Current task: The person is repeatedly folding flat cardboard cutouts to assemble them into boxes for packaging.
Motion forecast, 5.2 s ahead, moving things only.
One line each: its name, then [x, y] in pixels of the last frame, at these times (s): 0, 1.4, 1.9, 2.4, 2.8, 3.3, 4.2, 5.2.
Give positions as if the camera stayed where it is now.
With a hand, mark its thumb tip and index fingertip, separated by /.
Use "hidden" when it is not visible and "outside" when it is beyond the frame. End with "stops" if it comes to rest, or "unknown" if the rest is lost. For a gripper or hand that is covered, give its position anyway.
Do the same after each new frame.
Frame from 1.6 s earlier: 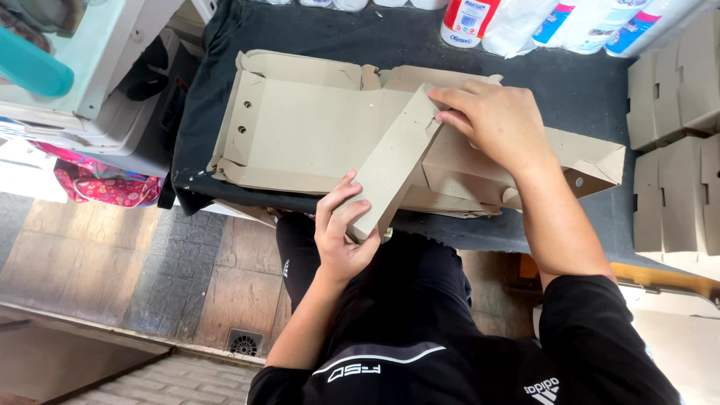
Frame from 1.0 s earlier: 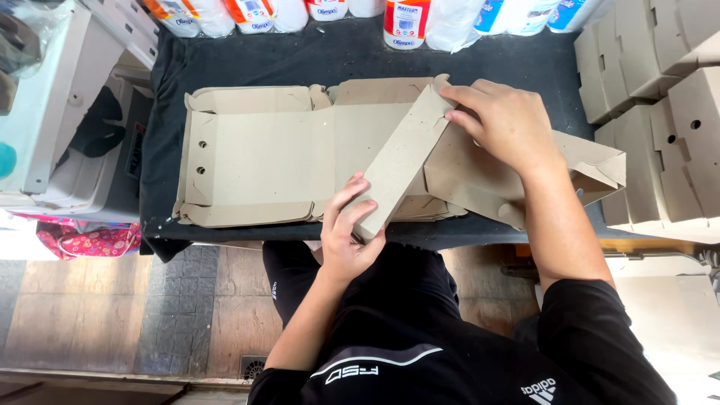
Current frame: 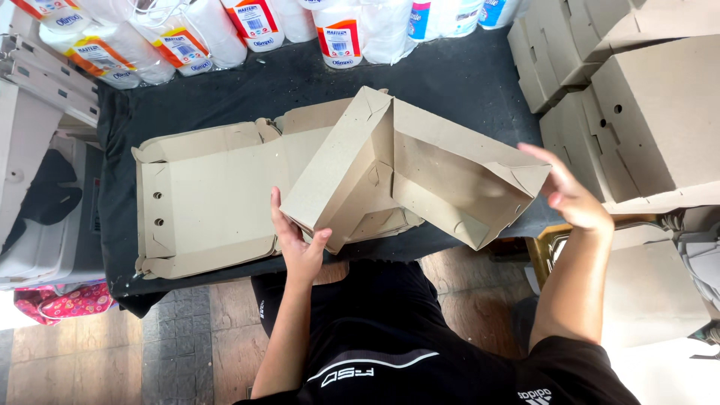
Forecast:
brown cardboard box: [405, 169] [406, 145] [382, 140] [397, 139] [482, 134] outside outside [673, 90]
brown cardboard box cutout: [264, 189] [264, 189] [264, 189] [264, 189] [264, 189] [264, 189] [264, 189] [288, 178]
left hand: [327, 231]/[274, 193] [390, 216]/[365, 176] [415, 231]/[369, 186] [403, 229]/[374, 193] [448, 240]/[441, 199] [467, 265]/[473, 238] [431, 235]/[435, 223] [366, 221]/[375, 210]
right hand: [556, 200]/[522, 150] [421, 215]/[430, 165] [406, 226]/[396, 193] [439, 213]/[442, 206] [512, 215]/[522, 192] outside outside [435, 206]/[436, 193]

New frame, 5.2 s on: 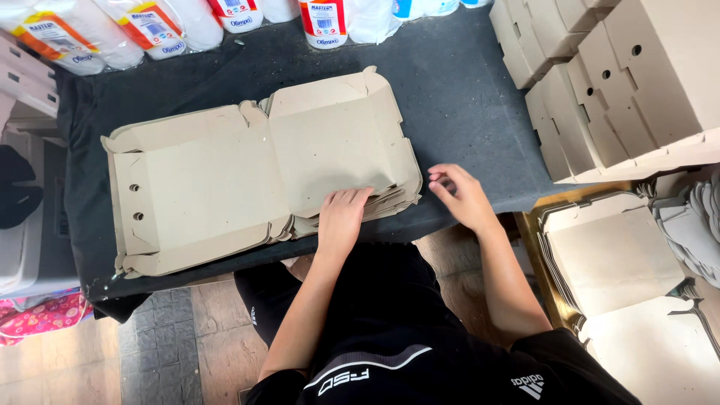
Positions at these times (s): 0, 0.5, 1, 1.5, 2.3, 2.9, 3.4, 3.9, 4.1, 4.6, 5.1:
left hand: [360, 205]/[368, 192] [340, 201]/[345, 194] [343, 194]/[342, 190] [352, 189]/[351, 186] [378, 192]/[376, 190] [376, 193]/[376, 189] [376, 195]/[377, 191] [378, 196]/[379, 191] [377, 198]/[379, 192] [343, 200]/[350, 192] [296, 209]/[303, 202]
right hand: [430, 184]/[430, 171] [421, 186]/[412, 174] [392, 167]/[395, 168] [378, 176]/[390, 165] [390, 118]/[395, 97] [376, 84]/[368, 71] [364, 80]/[361, 86] [355, 85]/[350, 83] [355, 83]/[351, 82] [365, 74]/[359, 76] [379, 97]/[375, 86]

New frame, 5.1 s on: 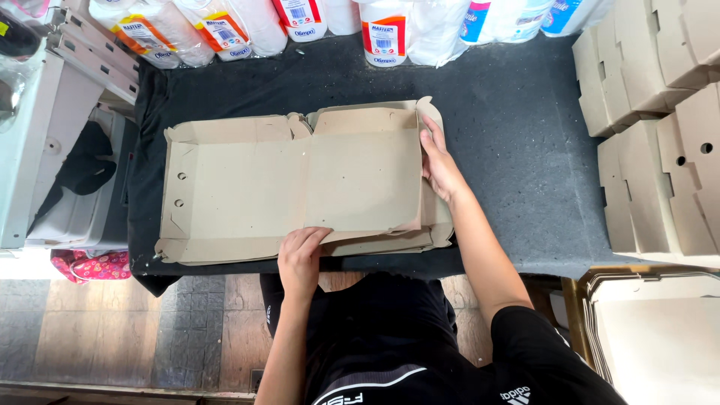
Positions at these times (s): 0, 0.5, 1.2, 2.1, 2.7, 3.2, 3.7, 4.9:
brown cardboard box cutout: [306, 183] [324, 198] [355, 194] [351, 194] [349, 187] [349, 182] [327, 202] [331, 206]
left hand: [320, 236]/[328, 231] [351, 250]/[354, 246] [325, 268]/[323, 258] [302, 252]/[304, 251] [339, 245]/[332, 246] [284, 272]/[279, 274] [284, 269]/[253, 259] [321, 274]/[302, 251]
right hand: [426, 133]/[425, 120] [395, 224]/[390, 208] [386, 235]/[387, 213] [371, 224]/[362, 213] [359, 238]/[364, 219] [374, 231]/[364, 223] [365, 253]/[354, 256] [346, 271]/[347, 254]

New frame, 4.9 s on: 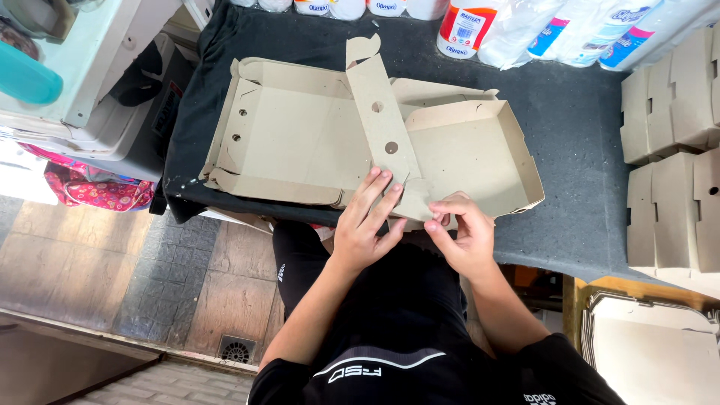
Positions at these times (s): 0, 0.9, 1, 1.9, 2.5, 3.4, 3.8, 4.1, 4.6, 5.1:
brown cardboard box cutout: [433, 152] [432, 157] [430, 161] [427, 172] [428, 174] [418, 172] [422, 164] [430, 153] [414, 152] [418, 154]
left hand: [406, 214]/[401, 186] [401, 227]/[403, 210] [401, 232]/[404, 216] [394, 256]/[399, 244] [386, 263]/[390, 254] [342, 274]/[331, 266] [319, 235]/[300, 235] [308, 230]/[291, 217] [320, 200]/[267, 175] [297, 196]/[304, 185]
right hand: [425, 220]/[430, 203] [429, 181]/[421, 165] [430, 158]/[425, 138] [408, 104]/[404, 83] [418, 110]/[407, 84] [399, 100]/[397, 102] [429, 69]/[421, 69] [451, 48]/[443, 55] [403, 98]/[400, 103] [425, 106]/[396, 93]

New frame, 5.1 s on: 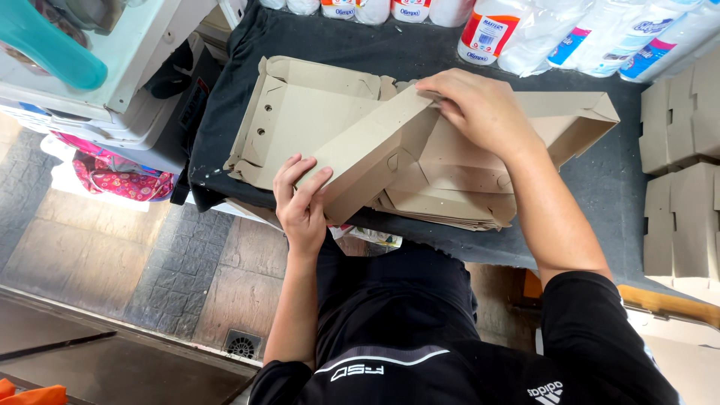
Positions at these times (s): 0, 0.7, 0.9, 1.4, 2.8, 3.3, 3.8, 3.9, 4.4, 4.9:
brown cardboard box cutout: [439, 146] [439, 152] [441, 153] [445, 148] [453, 141] [452, 134] [457, 139] [457, 139] [448, 143] [446, 135]
left hand: [320, 182]/[328, 171] [332, 188]/[336, 177] [348, 190]/[348, 180] [372, 188]/[372, 179] [365, 222]/[338, 189] [409, 212]/[382, 176] [422, 214]/[412, 179] [422, 213]/[412, 179] [436, 217]/[433, 181] [446, 217]/[409, 173]
right hand: [447, 102]/[420, 87] [442, 108]/[422, 101] [434, 110]/[421, 100] [444, 102]/[430, 87] [577, 161]/[566, 150] [499, 181]/[509, 150] [459, 204]/[481, 169] [456, 205]/[481, 169] [454, 214]/[476, 179] [451, 239]/[454, 189]

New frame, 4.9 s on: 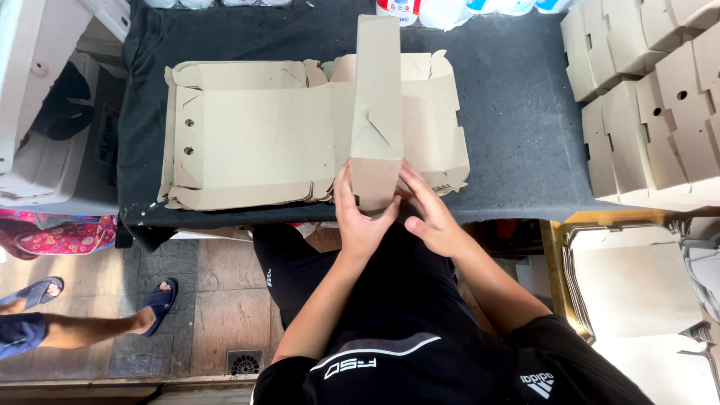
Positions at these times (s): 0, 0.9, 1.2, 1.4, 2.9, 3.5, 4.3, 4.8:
brown cardboard box cutout: [378, 113] [477, 89] [627, 97] outside outside hidden hidden hidden
left hand: [398, 198]/[349, 163] [434, 179]/[407, 135] [489, 199]/[478, 147] [504, 207]/[503, 167] [401, 196]/[400, 179] [388, 173]/[390, 174] [388, 196]/[388, 173] [384, 183]/[400, 169]
right hand: [405, 222]/[398, 169] [498, 181]/[516, 148] [615, 182]/[636, 171] outside unknown

